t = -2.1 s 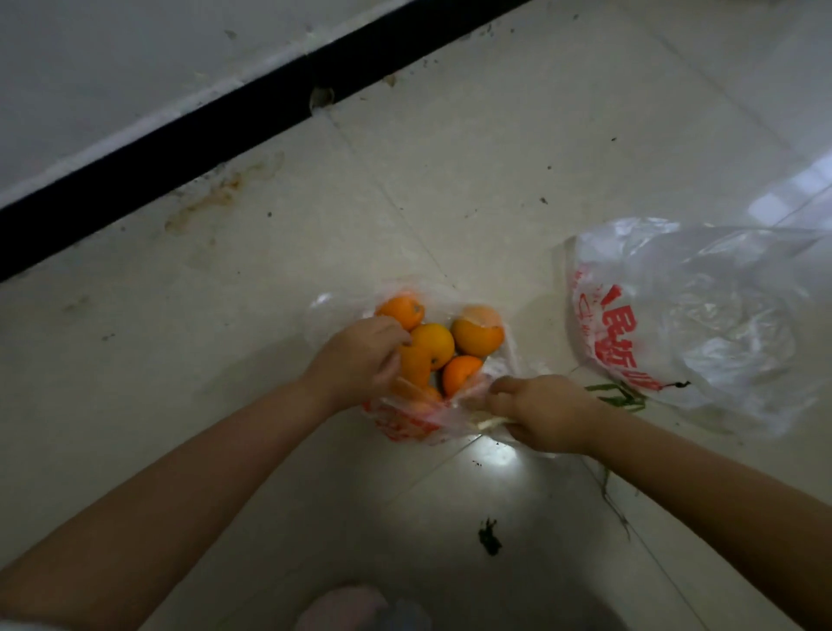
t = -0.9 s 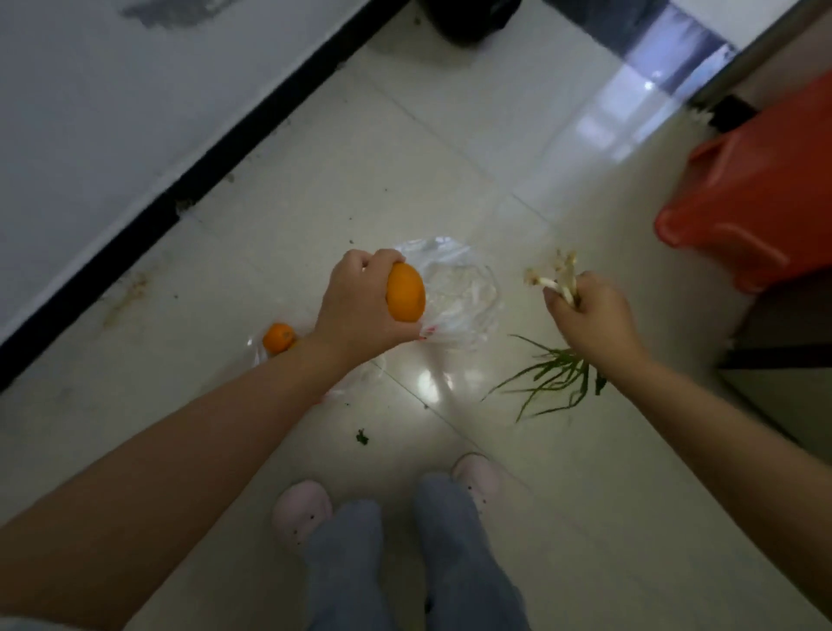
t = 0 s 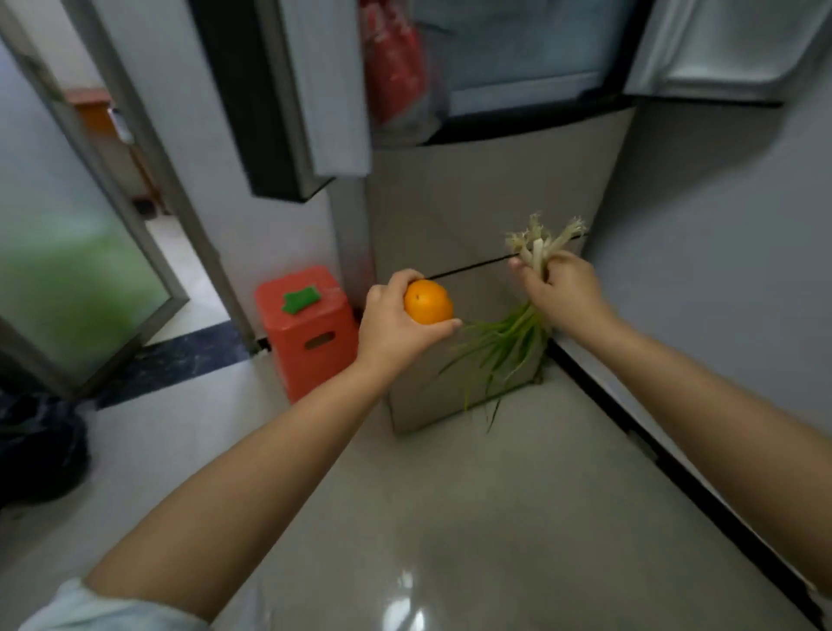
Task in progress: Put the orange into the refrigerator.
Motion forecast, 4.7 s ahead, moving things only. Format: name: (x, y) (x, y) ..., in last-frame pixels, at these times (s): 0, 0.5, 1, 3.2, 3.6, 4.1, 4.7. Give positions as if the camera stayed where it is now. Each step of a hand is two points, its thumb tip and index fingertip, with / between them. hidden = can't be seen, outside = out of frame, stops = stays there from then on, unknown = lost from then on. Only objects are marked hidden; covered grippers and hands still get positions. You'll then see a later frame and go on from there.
orange: (426, 302) (554, 51) outside (409, 50) (409, 50) (409, 50) hidden
bunch of green onions: (530, 310) (640, 51) outside outside outside outside hidden
left hand: (459, 321)/(424, 272) (583, 60)/(537, 17) outside (422, 20)/(404, 18) outside (494, 67)/(465, 70) outside
right hand: (509, 255)/(535, 288) (656, 2)/(653, 40) outside outside outside (516, 29)/(494, 22) outside

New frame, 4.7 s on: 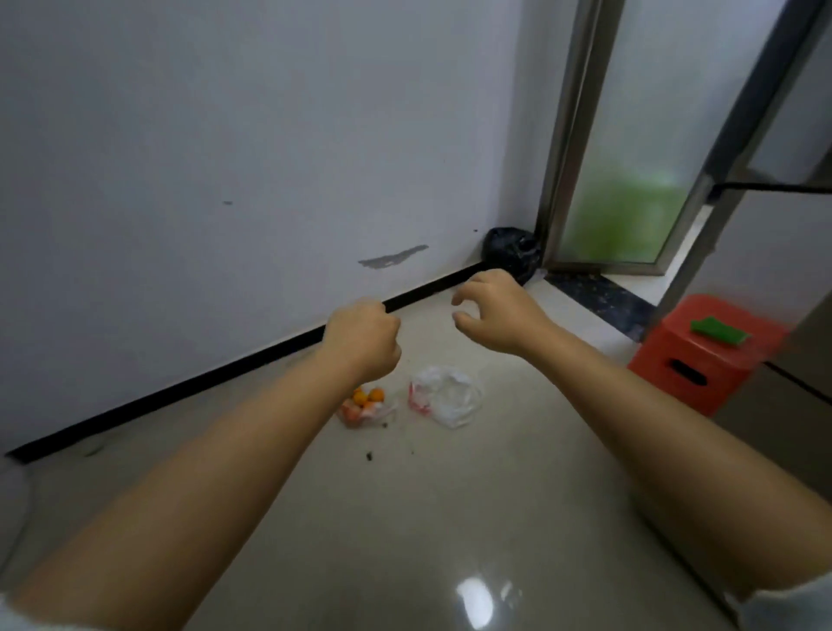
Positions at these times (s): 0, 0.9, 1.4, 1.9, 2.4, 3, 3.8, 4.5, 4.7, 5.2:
yellowish orange: (352, 414) (352, 414) (352, 414) (352, 414) (352, 414) (352, 414) (353, 428) (354, 419) (354, 399) (378, 293)
bright orange: (370, 409) (370, 409) (370, 409) (370, 409) (370, 409) (366, 412) (368, 416) (377, 410) (376, 392) (413, 302)
small clear plastic bag with red print: (367, 409) (367, 409) (367, 409) (367, 409) (360, 409) (348, 402) (353, 406) (354, 398) stops
left hand: (392, 328)/(381, 329) (309, 333)/(309, 338) (335, 380)/(335, 386) (341, 394)/(340, 394) (344, 394)/(338, 400) (337, 401)/(338, 401) (356, 427)/(354, 418) (359, 419)/(358, 410) (356, 399)/(357, 389) (384, 294)/(383, 286)
right hand: (454, 309)/(454, 297) (360, 321)/(363, 327) (365, 385)/(368, 386) (366, 414)/(371, 418) (376, 424)/(371, 421) (364, 414)/(369, 414) (363, 418)/(366, 406) (371, 411)/(371, 399) (368, 392)/(371, 378) (398, 300)/(406, 288)

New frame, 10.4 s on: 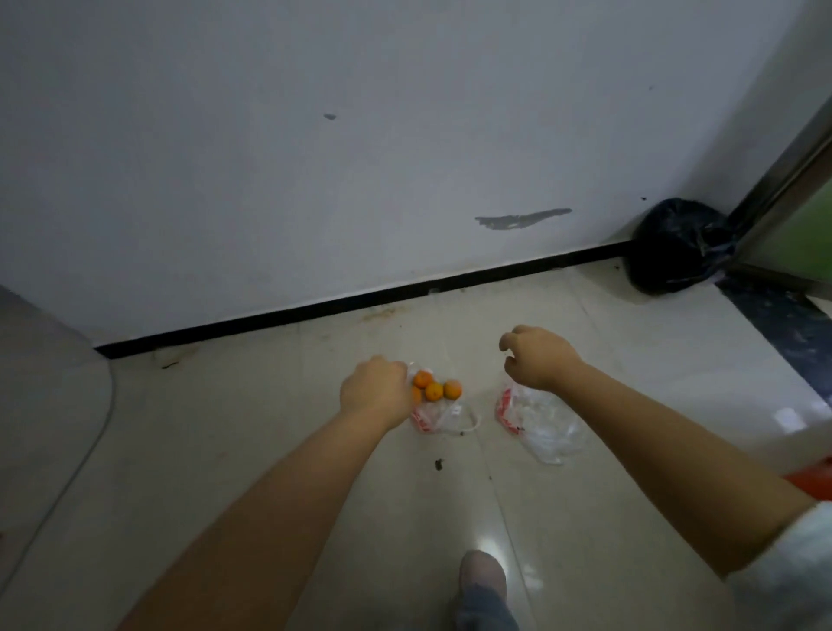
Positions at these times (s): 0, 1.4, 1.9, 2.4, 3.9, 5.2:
dull yellowish orange: (452, 389) (447, 387) (450, 389) (470, 378) hidden hidden
right hand: (511, 356)/(503, 344) (448, 394)/(450, 380) (450, 399)/(449, 380) (465, 392)/(472, 368) unknown

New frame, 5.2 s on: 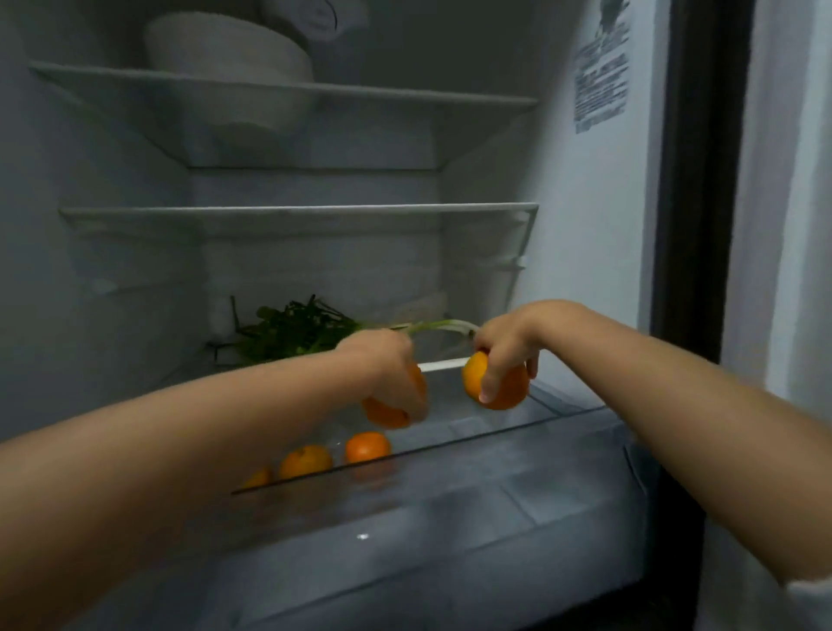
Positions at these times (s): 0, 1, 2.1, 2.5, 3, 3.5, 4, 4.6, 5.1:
yellow-orange orange: (395, 397) (425, 431) (403, 458) stops
dull yellowish orange: (495, 379) (459, 416) hidden hidden hidden hidden hidden hidden hidden
left hand: (429, 406)/(402, 364) (427, 443)/(414, 421) unknown
right hand: (482, 402)/(483, 367) (472, 439)/(482, 432) unknown

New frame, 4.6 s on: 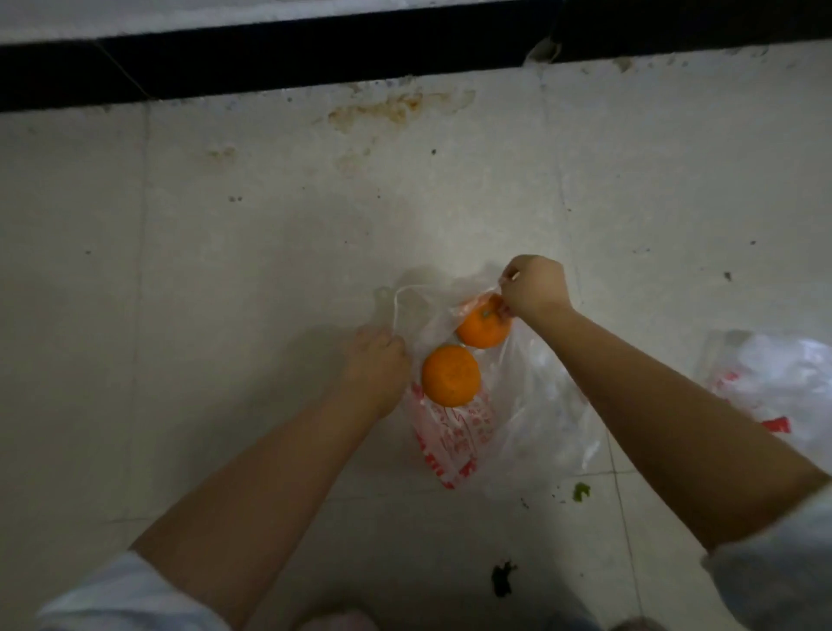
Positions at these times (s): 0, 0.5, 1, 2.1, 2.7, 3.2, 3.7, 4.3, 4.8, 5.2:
orange: (451, 375) (451, 375) (472, 388) hidden hidden hidden hidden hidden hidden hidden
orange: (482, 320) (492, 345) (548, 398) hidden hidden hidden hidden hidden hidden hidden
small clear plastic bag with red print: (491, 390) (489, 406) (503, 443) (503, 443) hidden hidden hidden hidden hidden hidden
left hand: (393, 363)/(401, 347) (434, 366)/(423, 364) (481, 397)/(479, 351) unknown
right hand: (508, 280)/(503, 283) (486, 369)/(476, 310) (543, 433)/(538, 362) unknown

